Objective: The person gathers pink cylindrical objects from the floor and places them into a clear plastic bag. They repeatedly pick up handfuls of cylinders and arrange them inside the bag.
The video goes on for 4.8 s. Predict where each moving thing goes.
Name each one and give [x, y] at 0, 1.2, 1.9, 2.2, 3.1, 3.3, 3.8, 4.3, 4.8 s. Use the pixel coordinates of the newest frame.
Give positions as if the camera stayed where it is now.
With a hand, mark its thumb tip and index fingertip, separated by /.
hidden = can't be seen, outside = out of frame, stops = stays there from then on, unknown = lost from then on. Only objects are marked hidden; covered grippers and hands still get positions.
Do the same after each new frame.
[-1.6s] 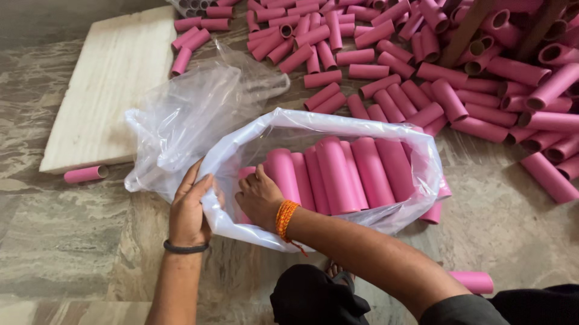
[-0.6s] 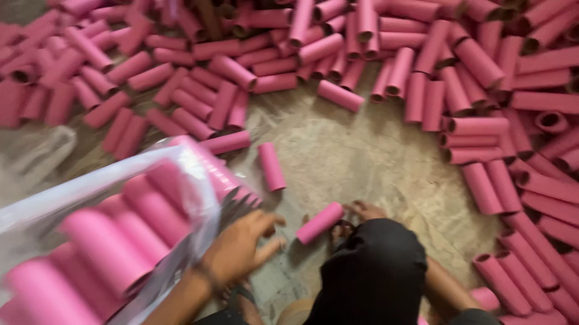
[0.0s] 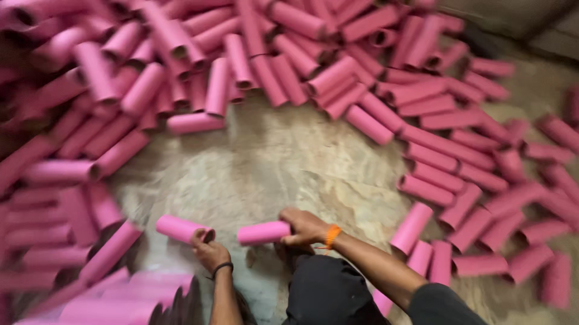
bunch of pink tubes: [184, 229] [388, 180] [335, 200] [265, 171] [253, 79] [260, 78] [259, 148] [257, 203] outside
bunch of pink tubes: [263, 233] [440, 259] [375, 262] [394, 241] [361, 82] [344, 1] [275, 18] [308, 166] [183, 251]
left hand: [210, 237]/[204, 227] [371, 195]/[371, 191] [312, 203]/[314, 203] [255, 180]/[258, 173] [250, 99]/[253, 95] [261, 91]/[262, 86] [245, 161]/[247, 156] [271, 202]/[271, 197] outside
right hand: [290, 239]/[286, 222] [443, 271]/[423, 258] [390, 258]/[378, 247] [409, 233]/[397, 222] [376, 104]/[378, 100] [348, 41]/[360, 28] [304, 38]/[300, 23] [311, 177]/[298, 177] [272, 270]/[248, 262]

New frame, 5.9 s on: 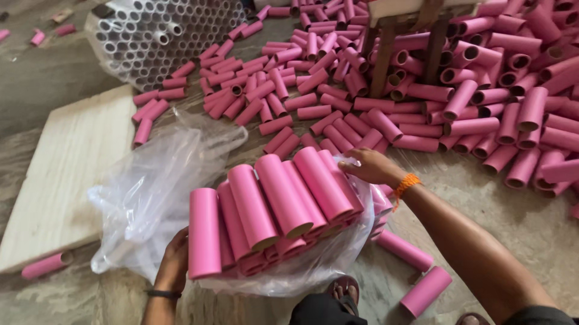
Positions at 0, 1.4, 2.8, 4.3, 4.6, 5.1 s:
clear plastic bag: [285, 230] [281, 226] [287, 212] [314, 182] stops
bunch of pink tubes: [308, 190] [308, 190] [334, 186] [315, 186] hidden hidden
bunch of pink tubes: [404, 250] [404, 250] [404, 250] [404, 250] [404, 250] [393, 233]
bunch of pink tubes: [426, 291] [426, 291] [426, 291] [426, 291] [412, 284] outside
left hand: [194, 232]/[199, 225] [197, 232]/[195, 213] [362, 212]/[364, 183] outside/[358, 305] [394, 264]/[380, 238] [386, 258]/[387, 239]
right hand: [340, 164]/[344, 150] [325, 147]/[331, 141] [388, 171]/[385, 149] [450, 299]/[434, 263] [422, 300]/[427, 283] outside

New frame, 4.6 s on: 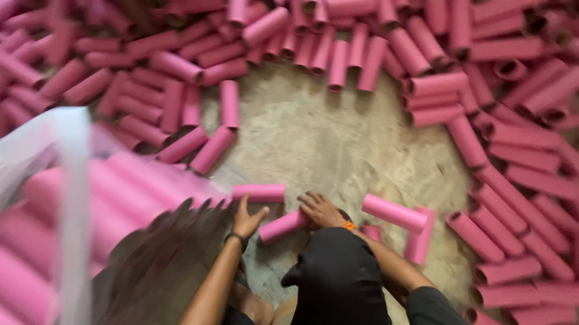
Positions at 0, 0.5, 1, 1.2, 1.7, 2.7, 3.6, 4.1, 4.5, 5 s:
bunch of pink tubes: [259, 192] [253, 184] [360, 253] [371, 275] [329, 162] [357, 105] [314, 88] [320, 54] [320, 47] [323, 123]
bunch of pink tubes: [283, 226] [475, 242] [444, 222] [433, 222] [434, 161] [420, 6] [405, 39] [396, 37] [407, 47] [398, 87]
left hand: [268, 210]/[248, 193] [265, 203]/[257, 186] [336, 240]/[347, 230] [347, 253]/[359, 253] [307, 165]/[310, 164] [352, 124]/[358, 120] [309, 105]/[307, 102] [314, 74]/[310, 72] [311, 68]/[307, 67] [335, 125]/[336, 124]
right hand: [305, 222]/[300, 208] [456, 266]/[481, 261] [436, 254]/[437, 240] [446, 254]/[455, 241] [452, 174]/[443, 167] [443, 24]/[433, 25] [390, 76]/[414, 62] [413, 61]/[407, 60] [419, 71]/[413, 67] [388, 108]/[382, 104]

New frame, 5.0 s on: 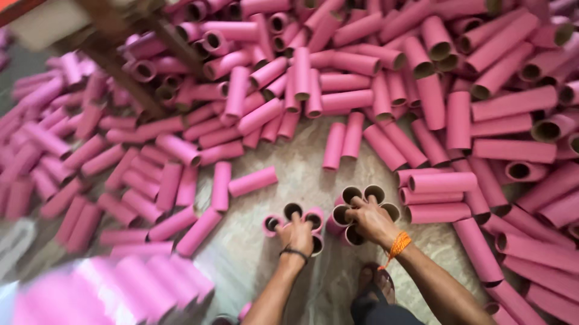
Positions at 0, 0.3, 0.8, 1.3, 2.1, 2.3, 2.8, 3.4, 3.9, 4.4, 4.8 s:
clear plastic bag: [109, 291] [109, 291] [109, 291] [109, 291] outside outside outside outside outside [87, 324] outside
bunch of pink tubes: [294, 227] [290, 235] outside outside outside outside outside outside outside outside hidden
bunch of pink tubes: [362, 215] [352, 217] outside outside outside outside outside outside outside outside outside
left hand: [307, 231]/[309, 229] [307, 241]/[305, 230] outside outside outside outside outside [51, 315]/[53, 300] outside outside outside
right hand: [358, 226]/[351, 222] [355, 215]/[351, 210] outside outside outside outside/[32, 309] outside outside outside outside outside

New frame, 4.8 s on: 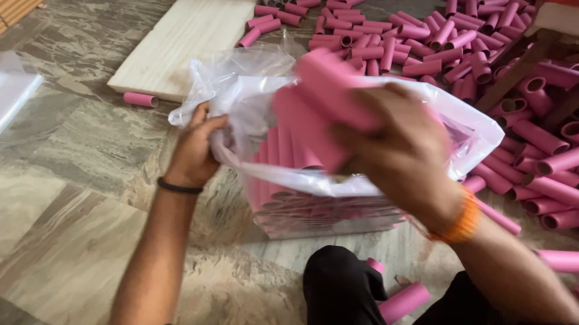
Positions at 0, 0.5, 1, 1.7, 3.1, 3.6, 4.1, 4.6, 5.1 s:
clear plastic bag: [339, 161] [354, 151] [301, 161] stops
bunch of pink tubes: [348, 113] [320, 124] [352, 127] hidden hidden hidden hidden hidden hidden
bunch of pink tubes: hidden hidden [402, 296] [402, 296] [357, 302] [395, 291] [446, 287] [384, 255] [440, 231]
bunch of pink tubes: hidden hidden hidden outside [443, 230] [490, 225] outside outside outside
left hand: [217, 121]/[217, 106] [222, 121]/[217, 98] [285, 134]/[264, 93] outside [356, 310]/[361, 314] [385, 264]/[380, 249] [444, 264]/[444, 256] [385, 229]/[384, 227] [437, 230]/[439, 228]
right hand: [341, 152]/[335, 134] [260, 169]/[250, 163] [408, 167]/[407, 150] [438, 320]/[435, 301] [430, 253]/[440, 243] [507, 238]/[492, 232] [575, 287]/[565, 277] outside outside

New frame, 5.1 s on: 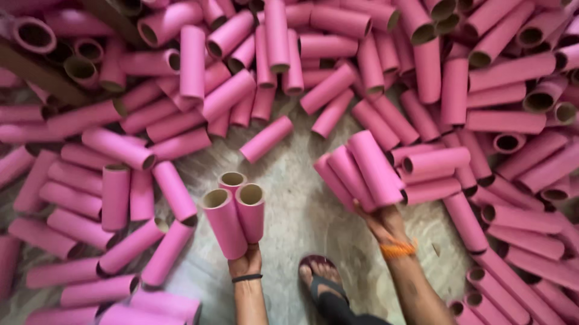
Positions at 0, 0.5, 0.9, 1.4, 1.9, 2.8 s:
bunch of pink tubes: [234, 212] [285, 154] [197, 212] [234, 218] [228, 304] hidden
bunch of pink tubes: [359, 172] [370, 162] [337, 180] [326, 208] [311, 220] hidden
left hand: [228, 232]/[229, 220] [265, 175]/[263, 167] [199, 242]/[191, 233] [234, 237]/[232, 228] [237, 324]/[237, 306] outside
right hand: [387, 191]/[378, 181] [381, 193]/[384, 181] [356, 201]/[346, 188] [329, 224]/[316, 208] [329, 217]/[316, 211] outside

